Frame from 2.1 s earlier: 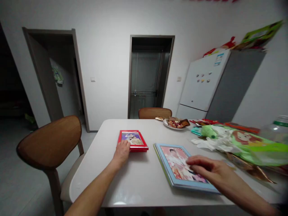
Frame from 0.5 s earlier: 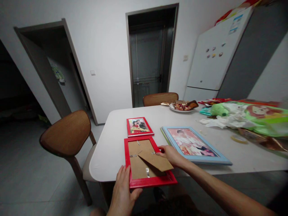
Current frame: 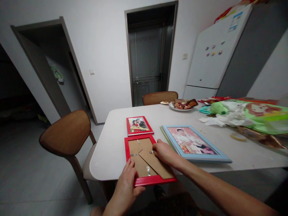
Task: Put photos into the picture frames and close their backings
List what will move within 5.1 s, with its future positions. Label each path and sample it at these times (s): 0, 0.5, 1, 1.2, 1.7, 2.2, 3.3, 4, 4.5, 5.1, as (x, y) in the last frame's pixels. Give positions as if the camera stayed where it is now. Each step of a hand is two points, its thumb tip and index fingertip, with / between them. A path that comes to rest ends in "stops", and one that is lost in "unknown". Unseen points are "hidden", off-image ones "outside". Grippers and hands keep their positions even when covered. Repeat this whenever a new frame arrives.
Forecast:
brown backing board with stand: (146, 158) (143, 158) (143, 158) (143, 158) (143, 158) (144, 157) (111, 162) (105, 167) stops
purple wedding photo with cream backing sheet: hidden hidden hidden hidden hidden hidden (147, 156) (141, 145) (126, 157) (128, 157)
left hand: (142, 190)/(140, 179) (140, 188)/(139, 180) (139, 188)/(139, 181) (140, 189)/(139, 180) (140, 189)/(139, 181) (138, 189)/(138, 169) (102, 162)/(100, 152) (149, 161)/(152, 146) (115, 168)/(110, 157) (125, 174)/(124, 161)
right hand: (157, 150)/(154, 151) (152, 173)/(146, 174) (134, 155)/(134, 156) (134, 150)/(134, 151) (139, 146)/(138, 142) (149, 162)/(143, 151) (160, 150)/(158, 141) (155, 147)/(155, 134) (161, 151)/(159, 147) (143, 154)/(140, 144)

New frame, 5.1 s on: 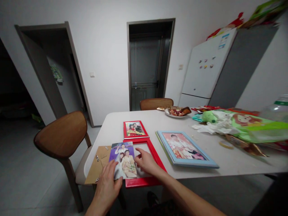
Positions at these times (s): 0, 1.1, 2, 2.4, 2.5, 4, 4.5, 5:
brown backing board with stand: (100, 163) (100, 163) (100, 163) (100, 163) (100, 163) (141, 157) (146, 159) (142, 158)
purple wedding photo with cream backing sheet: (123, 160) (137, 154) (145, 158) (144, 158) (144, 158) hidden hidden hidden
left hand: (119, 176)/(119, 163) (129, 157)/(122, 149) (136, 176)/(135, 163) (138, 177)/(138, 167) (139, 178)/(140, 168) (139, 179)/(138, 164) (142, 178)/(143, 170) (144, 186)/(141, 172)
right hand: (137, 157)/(135, 148) (146, 150)/(143, 141) (152, 150)/(148, 143) (149, 149)/(150, 148) (149, 149)/(151, 149) (156, 170)/(147, 159) (159, 171)/(152, 163) (155, 171)/(150, 162)

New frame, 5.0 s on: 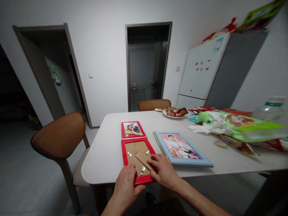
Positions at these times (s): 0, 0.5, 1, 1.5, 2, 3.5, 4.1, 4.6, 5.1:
red picture frame: (140, 160) (140, 160) (139, 159) (138, 160) (137, 162) (152, 138) (183, 144) (183, 143) (175, 135)
red picture frame: (133, 130) (133, 130) (133, 130) (133, 130) (133, 130) (133, 130) (133, 130) (138, 127) (139, 132)
purple wedding photo with cream backing sheet: hidden hidden hidden hidden hidden (152, 137) (181, 144) (182, 142) (173, 134)
photo of couple in red dress and dark suit: (132, 129) (132, 129) (132, 129) (132, 129) (132, 129) (132, 129) (132, 129) (138, 127) (139, 131)
left hand: (141, 185)/(138, 172) (140, 185)/(137, 169) (137, 184)/(134, 168) (136, 186)/(133, 169) (134, 189)/(134, 169) (151, 143)/(141, 135) (175, 153)/(167, 143) (139, 139)/(136, 133) unknown
right hand: (152, 170)/(147, 162) (148, 155)/(149, 156) (143, 178)/(138, 176) (136, 163)/(131, 160) (128, 162)/(126, 160) (163, 144)/(159, 143) (192, 142)/(189, 142) (189, 163)/(190, 147) (178, 151)/(179, 139)

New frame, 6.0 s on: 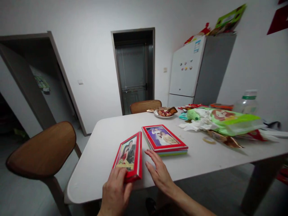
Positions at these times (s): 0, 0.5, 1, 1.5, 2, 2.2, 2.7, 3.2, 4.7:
red picture frame: (129, 156) (119, 165) (122, 172) (123, 173) (123, 174) (123, 173) (124, 173) (125, 174) (130, 166)
brown backing board with stand: hidden (117, 164) (114, 173) (114, 173) (114, 173) (114, 173) (114, 173) (119, 174) (85, 181)
photo of couple in red dress and dark suit: (127, 154) hidden hidden hidden hidden hidden hidden hidden (128, 164)
left hand: (128, 181)/(128, 171) (112, 185)/(104, 171) (113, 201)/(110, 183) (117, 206)/(116, 187) (117, 207)/(115, 185) (117, 207)/(116, 192) (116, 206)/(115, 183) (117, 207)/(117, 186) (94, 182)/(93, 171)
right hand: (146, 162)/(143, 153) (125, 174)/(121, 165) (125, 187)/(119, 184) (115, 176)/(112, 173) (116, 158)/(117, 158) (119, 158)/(118, 158) (136, 166)/(131, 166) (130, 166)/(129, 164) (140, 159)/(141, 146)

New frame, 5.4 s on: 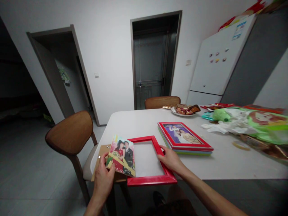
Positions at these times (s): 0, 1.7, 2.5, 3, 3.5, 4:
photo of couple in red dress and dark suit: (122, 156) (151, 158) (146, 157) (144, 155) (144, 157) (141, 157)
left hand: (114, 161)/(110, 152) (133, 164)/(132, 154) unknown
right hand: (160, 154)/(157, 146) (156, 149)/(150, 142) (151, 149)/(148, 143) (150, 146)/(149, 141) (152, 148)/(149, 143) (142, 162)/(141, 153)

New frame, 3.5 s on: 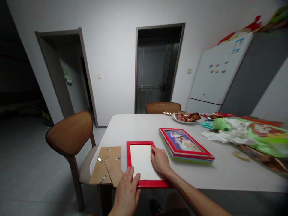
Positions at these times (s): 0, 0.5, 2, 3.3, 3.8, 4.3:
brown backing board with stand: (108, 165) (108, 165) (144, 160) (143, 159) stops
photo of couple in red dress and dark suit: (145, 162) (143, 162) (140, 144) hidden hidden hidden
left hand: (135, 189)/(139, 175) (133, 191)/(138, 172) (141, 180)/(139, 166) (141, 182)/(140, 168) (141, 183)/(140, 168) (141, 188)/(141, 173)
right hand: (153, 153)/(151, 147) (143, 166)/(142, 157) (153, 169)/(148, 163) (151, 166)/(146, 161) (143, 169)/(138, 165) (134, 160)/(130, 161)

